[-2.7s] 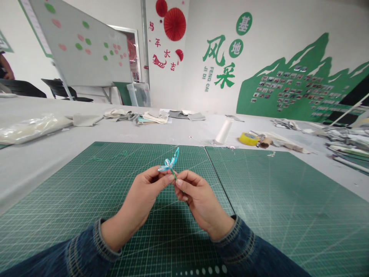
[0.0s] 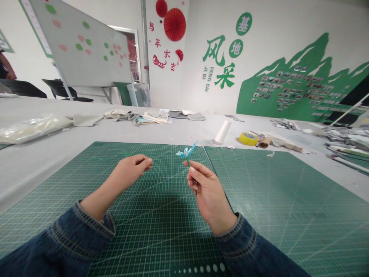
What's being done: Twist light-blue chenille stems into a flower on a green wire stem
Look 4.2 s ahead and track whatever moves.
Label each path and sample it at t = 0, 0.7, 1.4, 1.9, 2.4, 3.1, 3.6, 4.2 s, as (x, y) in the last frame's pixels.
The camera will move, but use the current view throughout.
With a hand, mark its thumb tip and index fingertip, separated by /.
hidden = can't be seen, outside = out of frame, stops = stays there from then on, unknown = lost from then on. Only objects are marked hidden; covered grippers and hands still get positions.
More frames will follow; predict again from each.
light-blue chenille flower on green wire stem: (188, 157) (174, 165) (181, 160) (187, 157) (180, 162) (176, 164) (177, 162) (170, 167)
left hand: (152, 161)/(149, 166) (173, 176)/(177, 165) (171, 172)/(172, 182) (158, 168)/(157, 176) (136, 162)/(145, 152) (147, 153)/(154, 188) (141, 154)/(151, 164) (146, 152)/(162, 154)
right hand: (189, 169)/(187, 163) (178, 175)/(175, 169) (184, 172)/(181, 167) (187, 169)/(185, 164) (182, 173)/(179, 168) (179, 175)/(176, 171) (180, 175)/(177, 170) (174, 178)/(171, 175)

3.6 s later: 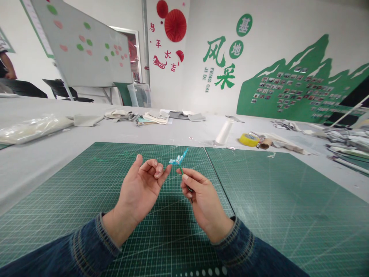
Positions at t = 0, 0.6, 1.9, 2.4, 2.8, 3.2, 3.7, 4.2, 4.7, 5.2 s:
light-blue chenille flower on green wire stem: (179, 164) (172, 169) (172, 170) (170, 168) (171, 167) (170, 168) (172, 169) (170, 169) stops
left hand: (143, 156)/(153, 166) (148, 154)/(164, 155) (176, 174)/(173, 176) (172, 172)/(172, 174) (169, 168)/(171, 174) (174, 175)/(173, 176) (175, 176)/(172, 179) (174, 175)/(174, 178) (175, 175)/(172, 176) (174, 176)/(173, 179)
right hand: (182, 177)/(179, 171) (177, 180)/(173, 176) (176, 180)/(175, 180) (175, 181)/(174, 188) (176, 180)/(176, 185) (174, 182)/(176, 187) (175, 180)/(177, 186) stops

